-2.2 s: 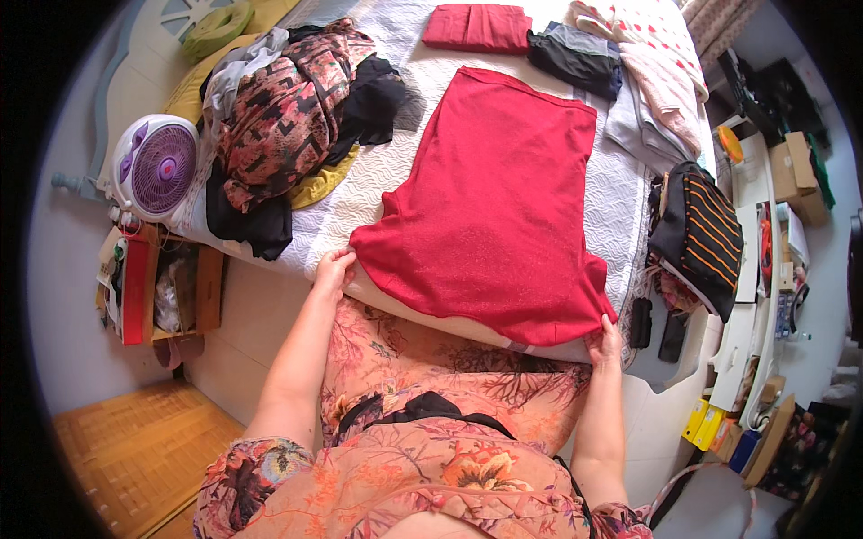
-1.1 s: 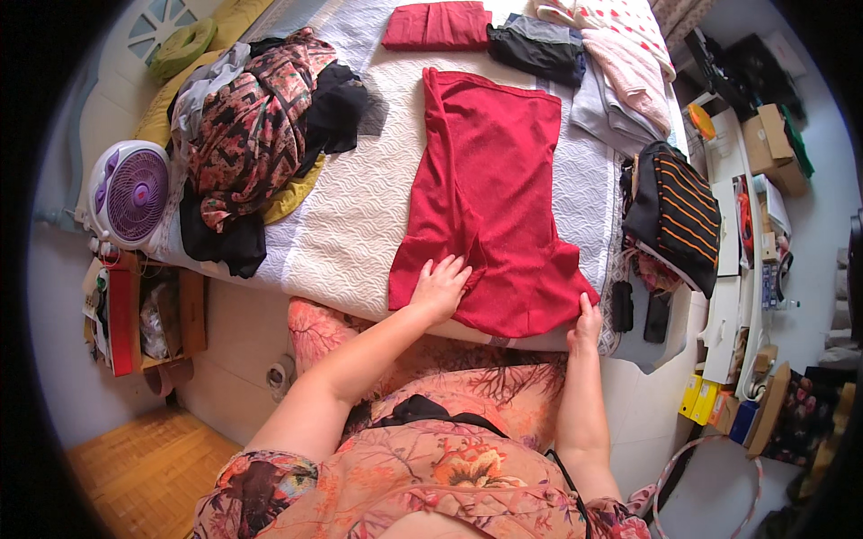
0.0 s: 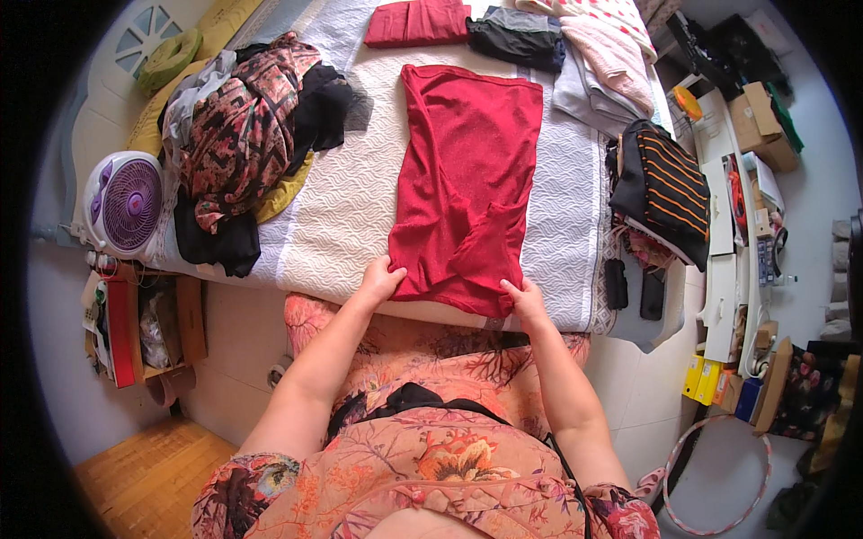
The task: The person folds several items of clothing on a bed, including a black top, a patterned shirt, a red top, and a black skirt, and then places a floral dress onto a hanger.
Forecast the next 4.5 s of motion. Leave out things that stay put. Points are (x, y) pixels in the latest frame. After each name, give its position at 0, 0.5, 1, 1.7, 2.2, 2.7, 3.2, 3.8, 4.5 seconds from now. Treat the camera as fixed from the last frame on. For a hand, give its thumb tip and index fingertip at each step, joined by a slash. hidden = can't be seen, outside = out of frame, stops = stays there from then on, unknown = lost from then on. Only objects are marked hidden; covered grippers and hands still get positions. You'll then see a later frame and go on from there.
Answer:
red V-neck top: (467, 186) (465, 187) (466, 182) (468, 175) (466, 157) (466, 170) (461, 171) (461, 172) (468, 170)
left hand: (402, 270)/(399, 262) (387, 209)/(373, 201) (419, 86)/(418, 86) (400, 92)/(387, 93) (438, 102)/(432, 92) (449, 225)/(445, 216) (450, 260)/(450, 253) (410, 211)/(414, 208) (449, 240)/(455, 234)
right hand: (503, 279)/(502, 278) (542, 227)/(540, 227) (540, 105)/(539, 104) (553, 123)/(559, 127) (520, 131)/(521, 124) (488, 236)/(492, 229) (465, 258)/(469, 245) (451, 270)/(450, 250) (448, 301)/(448, 300)

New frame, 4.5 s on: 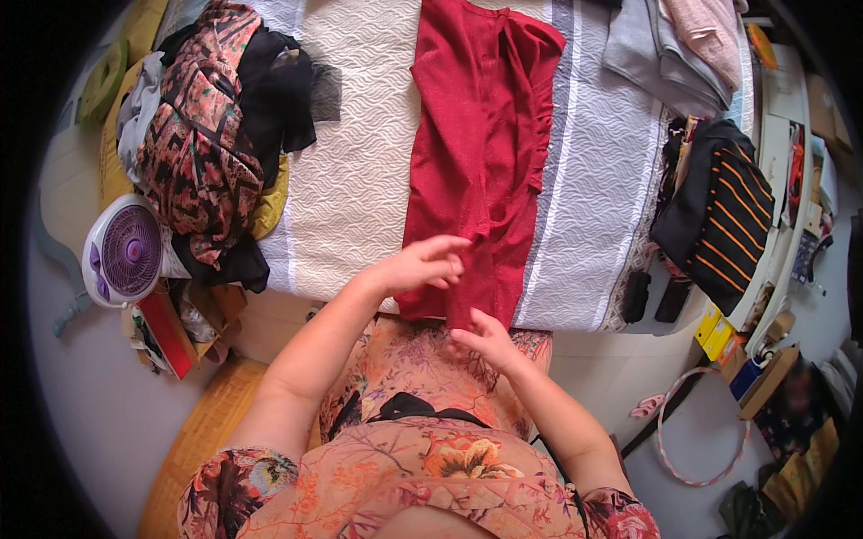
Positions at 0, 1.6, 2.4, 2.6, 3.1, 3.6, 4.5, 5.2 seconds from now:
red V-neck top: (480, 162) (477, 150) (466, 244) (508, 250) (782, 205) (735, 223) stops
pink and black floral dress: (202, 135) (202, 135) (202, 135) (202, 135) (202, 135) (202, 135) (189, 144) (381, 183)
left hand: (455, 273)/(465, 249) (431, 222)/(428, 212) (440, 281)/(454, 272) (481, 259)/(496, 247) (770, 278)/(769, 229) (457, 259)/(452, 229) (247, 132)/(253, 114) (466, 318)/(483, 300)
right hand: (456, 331)/(457, 323) (472, 247)/(459, 211) (499, 314)/(474, 294) (571, 291)/(542, 267) (790, 326)/(806, 309) (712, 299)/(731, 276) (479, 219)/(503, 161) (430, 218)/(439, 184)

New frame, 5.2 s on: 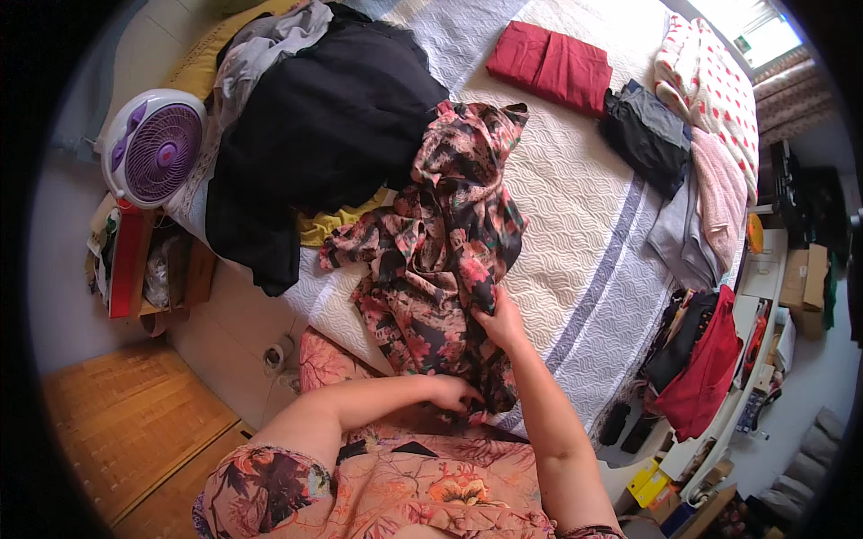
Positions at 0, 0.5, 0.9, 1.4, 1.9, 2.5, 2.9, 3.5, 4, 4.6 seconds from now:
pink and black floral dress: (438, 263) (509, 325) (480, 362) (450, 352) (453, 365) (453, 363) (450, 380) (456, 398) (469, 421) (467, 439)
left hand: (464, 412)/(482, 400) (440, 380)/(446, 371) (466, 327)/(484, 331) (442, 365)/(447, 373) (455, 343)/(434, 296) (400, 365)/(400, 363) (483, 486)/(486, 479) (474, 361)/(495, 350) (454, 376)/(473, 368) (361, 411)/(374, 406)
right hand: (475, 312)/(491, 286) (597, 385)/(597, 378) (453, 435)/(452, 412) (491, 394)/(498, 373) (442, 409)/(436, 400) (557, 404)/(561, 398) (476, 407)/(498, 373) (477, 495)/(471, 488) (520, 530)/(510, 523) (598, 511)/(600, 503)

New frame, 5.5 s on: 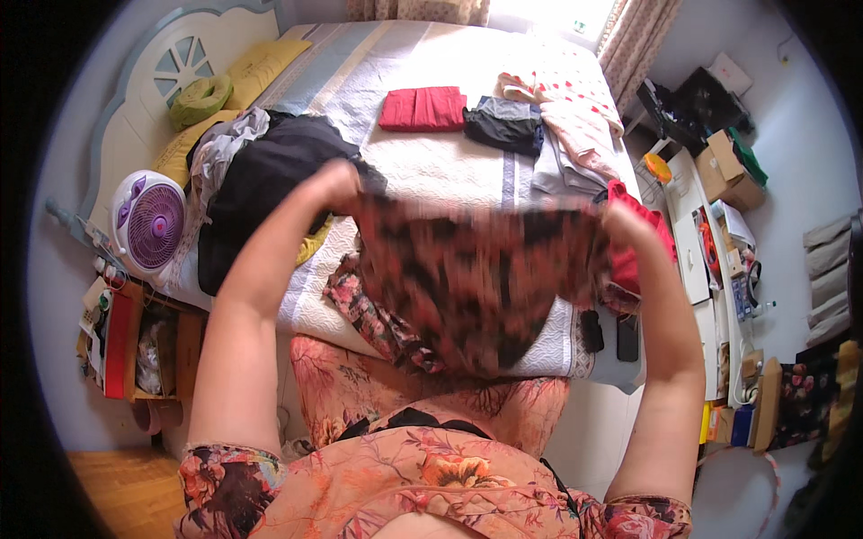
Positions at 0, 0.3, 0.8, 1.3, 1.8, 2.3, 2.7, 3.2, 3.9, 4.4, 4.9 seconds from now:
pink and black floral dress: (465, 276) (423, 42) (424, 203) (444, 266) (443, 261) (439, 266) (439, 262) (432, 284) (443, 231) (466, 198) (478, 172)

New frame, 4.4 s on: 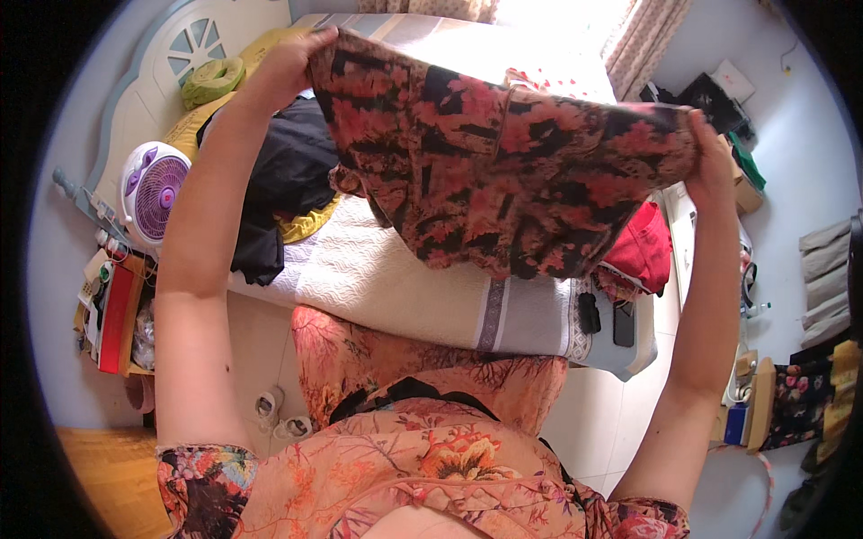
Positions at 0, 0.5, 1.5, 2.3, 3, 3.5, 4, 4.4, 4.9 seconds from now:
pink and black floral dress: (492, 168) (510, 132) (466, 93) (460, 249) (461, 256) (449, 248) (449, 245) (447, 244) (445, 251)
left hand: (329, 31)/(344, 35) outside (305, 80)/(311, 72) (358, 346)/(355, 344) (372, 287)/(370, 287) (390, 276)/(383, 263) (394, 283)/(391, 265) (430, 319)/(428, 294) (386, 278)/(380, 263)
right hand: (697, 115)/(680, 109) (819, 127)/(804, 105) (647, 146)/(640, 146) (543, 357)/(542, 359) (554, 306)/(550, 305) (470, 311)/(468, 286) (466, 346)/(467, 329) (451, 277)/(455, 263) (419, 195)/(425, 176)

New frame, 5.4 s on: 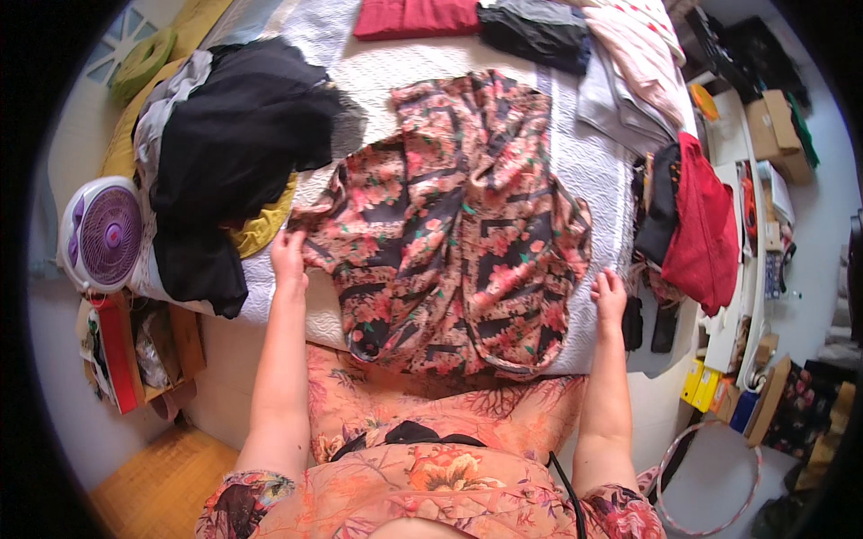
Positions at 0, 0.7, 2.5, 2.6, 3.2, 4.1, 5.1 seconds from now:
pink and black floral dress: (458, 232) (468, 226) (467, 229) (467, 227) (451, 320) (442, 280) (482, 294)
left hand: (302, 231)/(300, 226) (409, 288)/(404, 262) (414, 322)/(434, 288) (410, 315)/(431, 283) (391, 338)/(395, 325) (386, 299)/(387, 293) (492, 234)/(497, 188)
right hand: (600, 273)/(603, 268) (476, 282)/(468, 264) (514, 323)/(506, 284) (514, 320)/(505, 283) (533, 340)/(516, 321) (481, 318)/(493, 299) (503, 377)/(504, 365)

